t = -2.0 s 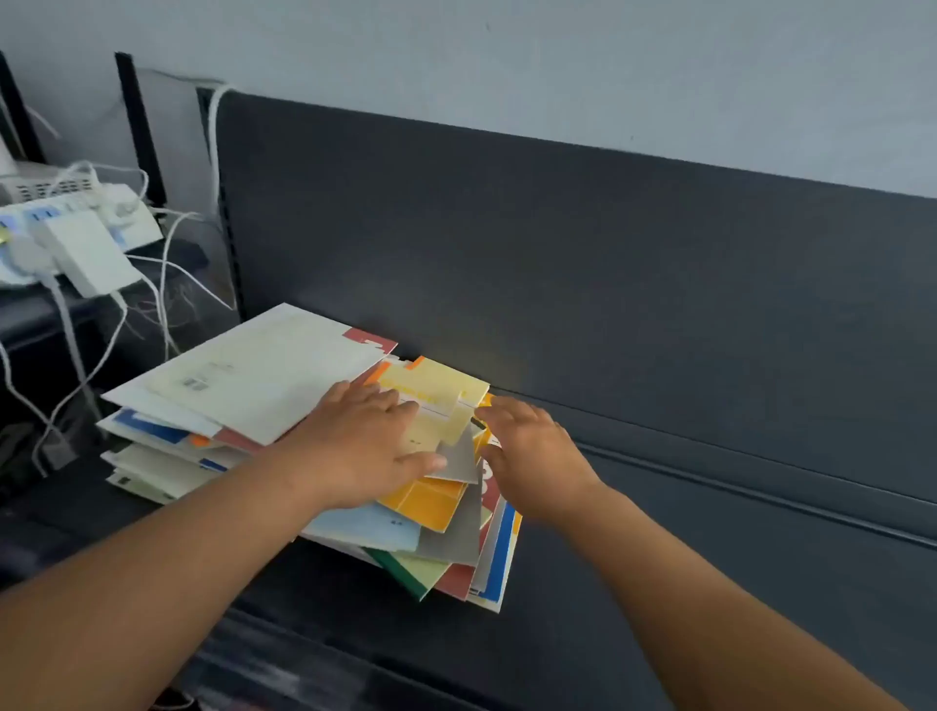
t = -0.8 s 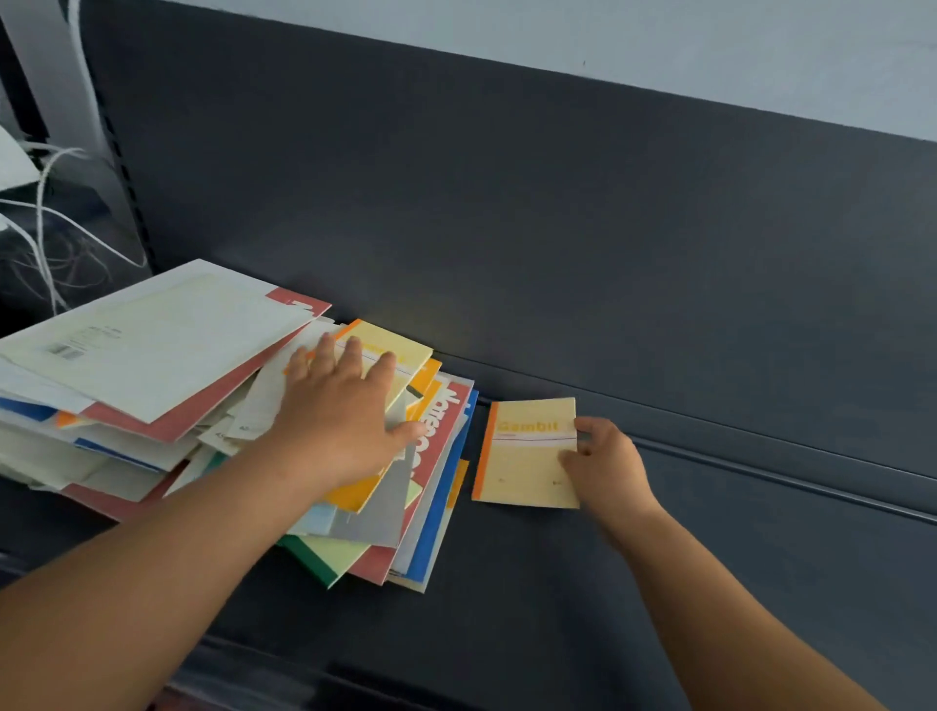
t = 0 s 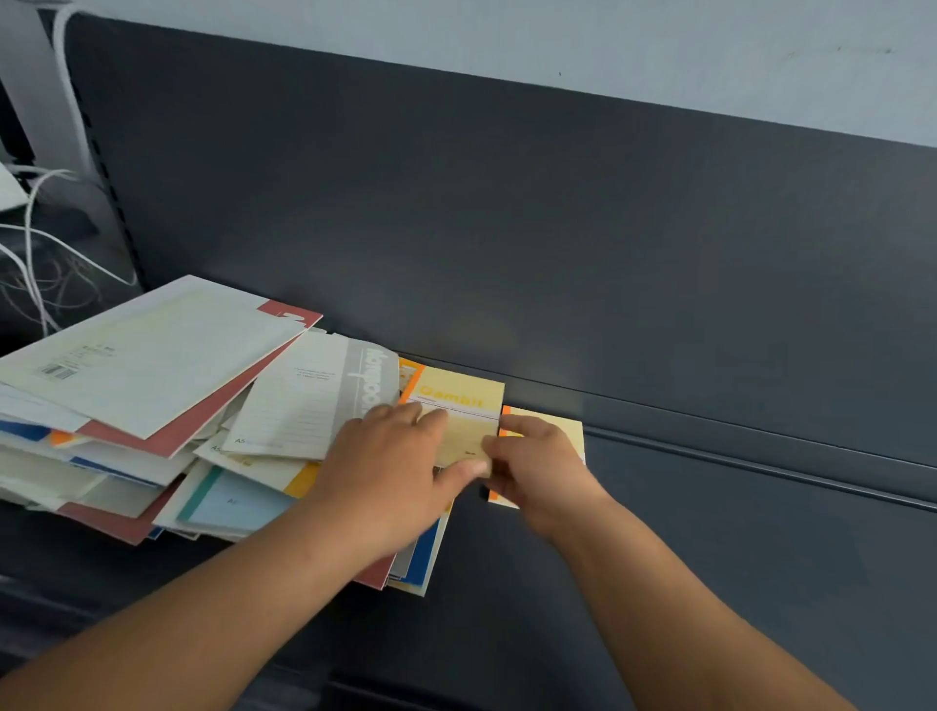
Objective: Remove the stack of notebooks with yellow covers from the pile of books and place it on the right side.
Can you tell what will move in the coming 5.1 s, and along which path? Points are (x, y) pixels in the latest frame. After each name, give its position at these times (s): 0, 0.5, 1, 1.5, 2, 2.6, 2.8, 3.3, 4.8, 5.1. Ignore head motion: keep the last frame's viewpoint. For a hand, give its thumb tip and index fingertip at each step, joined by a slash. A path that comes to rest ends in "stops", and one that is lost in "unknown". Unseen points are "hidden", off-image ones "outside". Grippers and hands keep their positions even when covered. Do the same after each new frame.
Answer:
small yellow Gambit notebook: (452, 418) (522, 453) (531, 466) (542, 482) stops
medium gray-striped notebook: (316, 396) (334, 400) (498, 441) (773, 550) (807, 569) (760, 555) stops
small beige Gambit notebook: hidden hidden (335, 394) (335, 394) (335, 394) (353, 411) (396, 432) (506, 415) (618, 476) (618, 476)
pair of yellow-striped notebooks: (271, 469) (271, 469) (271, 469) (271, 469) (271, 469) (271, 469) (271, 469) (271, 469) (350, 421) (370, 418)
left hand: (485, 449)/(453, 406) (401, 456)/(381, 394) (515, 521)/(490, 417) (626, 537)/(612, 452) (559, 504)/(537, 419) (378, 490)/(364, 413) (404, 511)/(405, 428) (465, 423)/(463, 420) (364, 501)/(363, 434) (386, 474)/(371, 489)
right hand: (485, 444)/(476, 430) (549, 460)/(552, 425) (539, 462)/(524, 440) (848, 585)/(812, 562) (651, 503)/(658, 460) (444, 467)/(414, 398) (441, 504)/(405, 443) (525, 441)/(531, 408) (412, 452)/(413, 426) (430, 432)/(425, 450)

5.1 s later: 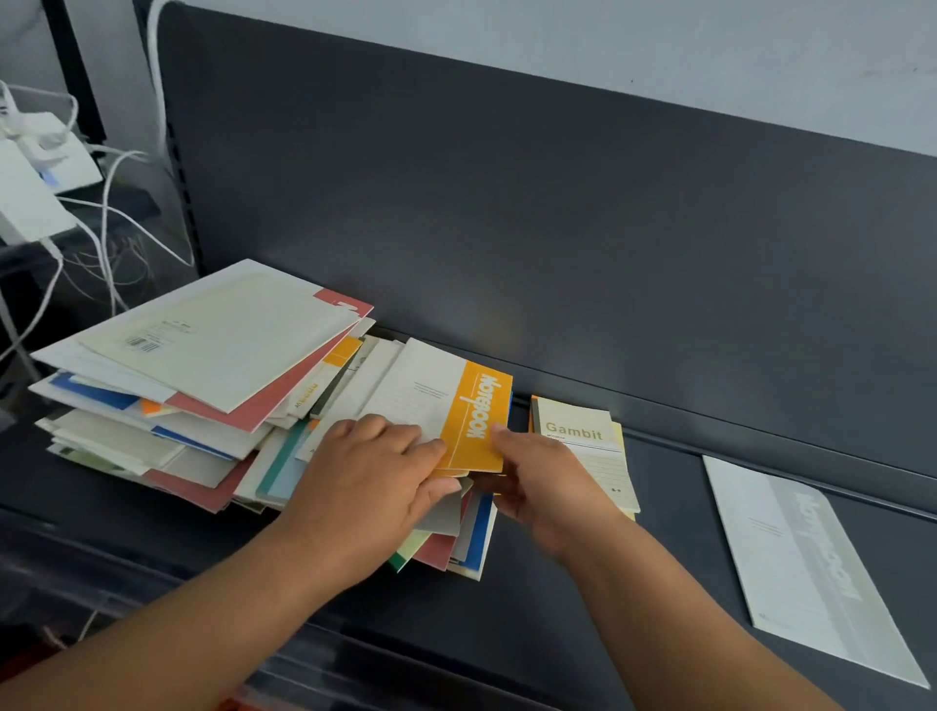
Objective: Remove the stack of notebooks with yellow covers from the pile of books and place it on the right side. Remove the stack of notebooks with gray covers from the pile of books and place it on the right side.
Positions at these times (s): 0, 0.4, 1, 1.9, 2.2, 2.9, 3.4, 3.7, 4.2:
pair of yellow-striped notebooks: (427, 408) (568, 439) (772, 490) (823, 552) stops
beige and yellow Gambit notebook bunch: hidden (459, 411) (459, 411) (459, 411) (459, 411) (435, 416) (467, 434) (534, 430) (604, 458)
left hand: (456, 461)/(429, 475) (572, 512)/(523, 482) (747, 574)/(711, 465) (739, 561)/(708, 464) (548, 484)/(514, 397) (443, 465)/(398, 388) (457, 453)/(430, 391) (527, 445)/(520, 381) (579, 502)/(559, 425)
right hand: (487, 425)/(479, 441) (603, 473)/(593, 453) (850, 546)/(832, 512) (782, 532)/(784, 479) (579, 494)/(573, 437) (477, 417)/(482, 419) (486, 454)/(490, 440) (561, 451)/(557, 427) (625, 475)/(622, 460)

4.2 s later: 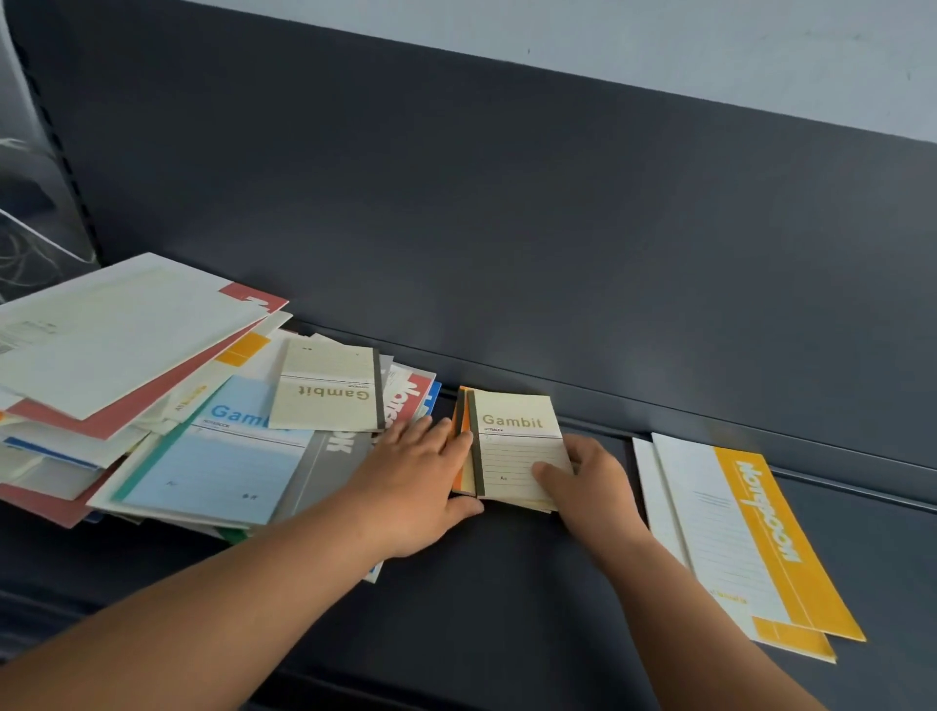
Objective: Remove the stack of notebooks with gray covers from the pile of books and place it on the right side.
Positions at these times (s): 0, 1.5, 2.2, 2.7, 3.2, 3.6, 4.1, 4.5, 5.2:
beige and yellow Gambit notebook bunch: (517, 447) (460, 424) (460, 424) (460, 424) (460, 424) hidden hidden hidden hidden
small beige Gambit notebook: (328, 386) (508, 455) (514, 443) (544, 435) stops
small blue Gambit notebook: (217, 454) (217, 454) (217, 454) (217, 454) (312, 467) (392, 475) (515, 444) (509, 450) (509, 450)
large gray-striped notebook: (322, 466) (322, 466) (322, 466) (322, 466) (322, 466) (322, 466) (223, 433) (256, 449) (271, 453)
left hand: (487, 494)/(472, 415) (453, 410)/(464, 432) (499, 505)/(500, 433) (461, 460)/(448, 366) (298, 467)/(291, 410) (355, 479)/(359, 409) (353, 508)/(343, 416) (346, 501)/(334, 422) (306, 466)/(291, 403)
right hand: (541, 463)/(542, 448) (579, 394)/(603, 374) (523, 507)/(543, 456) (467, 479)/(502, 404) (334, 462)/(350, 427) (409, 458)/(432, 415) (541, 441)/(557, 415) (386, 447)/(386, 437) (372, 458)/(383, 449)

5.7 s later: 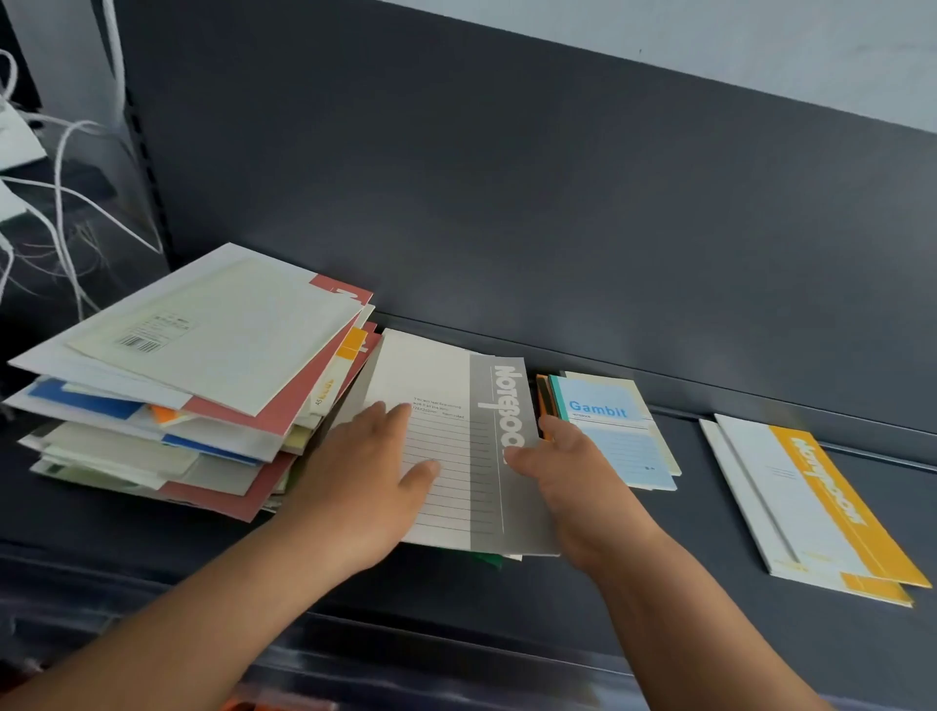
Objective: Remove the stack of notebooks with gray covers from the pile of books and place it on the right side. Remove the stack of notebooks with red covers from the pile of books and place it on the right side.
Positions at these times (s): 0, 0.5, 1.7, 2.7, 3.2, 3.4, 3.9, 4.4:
large gray-striped notebook: (447, 444) (464, 422) (910, 491) outside stops
medium gray-striped notebook: hidden hidden outside (913, 472) outside (870, 492) (838, 514) (838, 514)
left hand: (437, 446)/(413, 386) (373, 426)/(389, 350) outside (883, 479)/(856, 466) (873, 393)/(826, 409) (861, 461)/(817, 432) (803, 499)/(758, 433) (614, 468)/(583, 392)
right hand: (510, 440)/(513, 429) (520, 436)/(524, 414) outside outside outside (931, 459)/(931, 474) (853, 494)/(838, 450) (666, 481)/(659, 419)

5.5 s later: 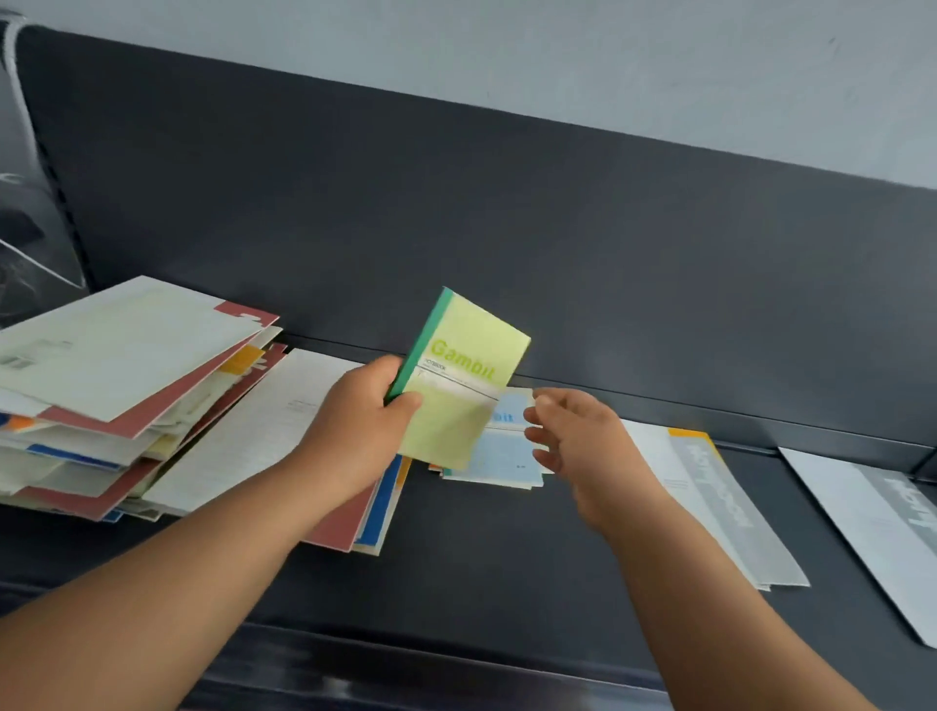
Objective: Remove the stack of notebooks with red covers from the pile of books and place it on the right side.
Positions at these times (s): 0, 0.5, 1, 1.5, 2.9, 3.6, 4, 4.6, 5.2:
small green Gambit notebook: (457, 378) (502, 433) (492, 433) stops
large red-striped notebook: (271, 437) (271, 437) (304, 440) (334, 448) (427, 415) outside outside (787, 477) (787, 477)
small green Gambit notebook: hidden hidden hidden hidden (303, 431) (303, 431) (303, 431) (303, 431) (322, 440)
left hand: (415, 386)/(425, 385) (467, 427)/(438, 425) (359, 440)/(333, 399) (293, 467)/(274, 419) (376, 441)/(372, 377) (838, 539)/(821, 468) (818, 525)/(797, 462) (694, 476)/(673, 410) (341, 453)/(310, 394)
right hand: (536, 402)/(528, 399) (539, 446)/(539, 412) (422, 453)/(412, 422) (362, 464)/(379, 452) (487, 452)/(482, 431) outside outside (765, 489)/(761, 452) (404, 469)/(406, 431)

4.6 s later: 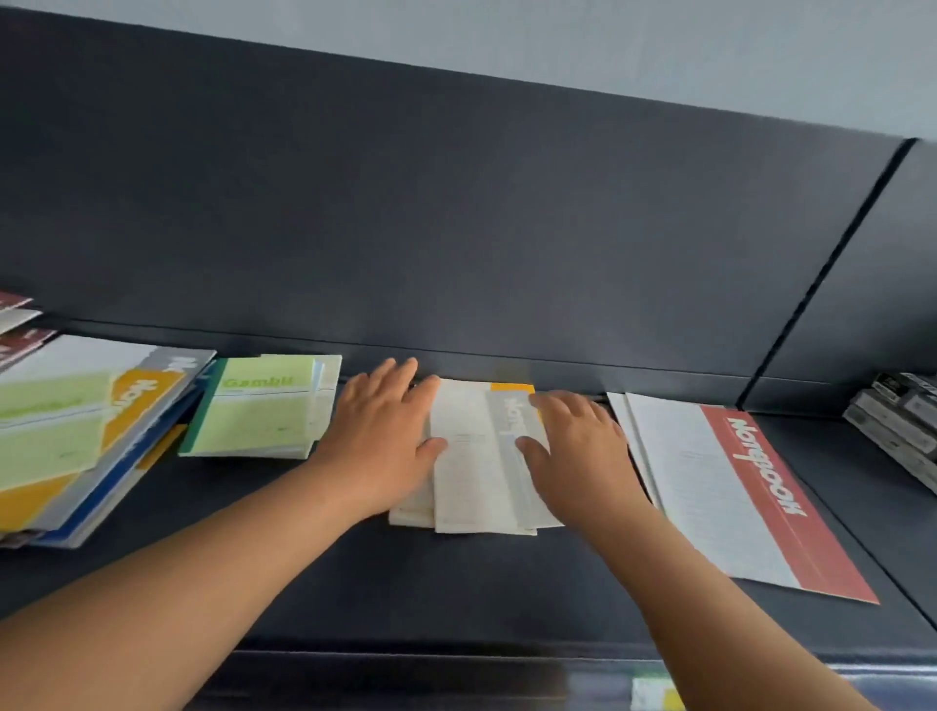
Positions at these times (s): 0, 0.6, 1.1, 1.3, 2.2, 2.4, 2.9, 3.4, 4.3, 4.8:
small green Gambit notebook: (51, 427) (60, 428) (103, 441) (102, 438) (248, 402) stops
yellow-striped and gray-striped notebook bunch: (95, 418) (95, 418) (95, 418) (95, 418) (123, 437) (114, 436) (128, 438) (134, 416) (335, 351) (553, 371)
left hand: (447, 425)/(435, 358) (20, 438)/outside outside/(27, 406) outside/(21, 398) (7, 454)/outside (4, 457)/outside outside outside (153, 373)/(180, 334) (497, 406)/(533, 371)
right hand: (521, 431)/(532, 394) (81, 448)/(112, 406) (66, 458)/(125, 410) (87, 442)/(155, 393) (39, 467)/(85, 430) (29, 470)/(92, 425) (36, 467)/(81, 422) (62, 460)/(81, 428) (342, 424)/(356, 411) (651, 448)/(655, 436)

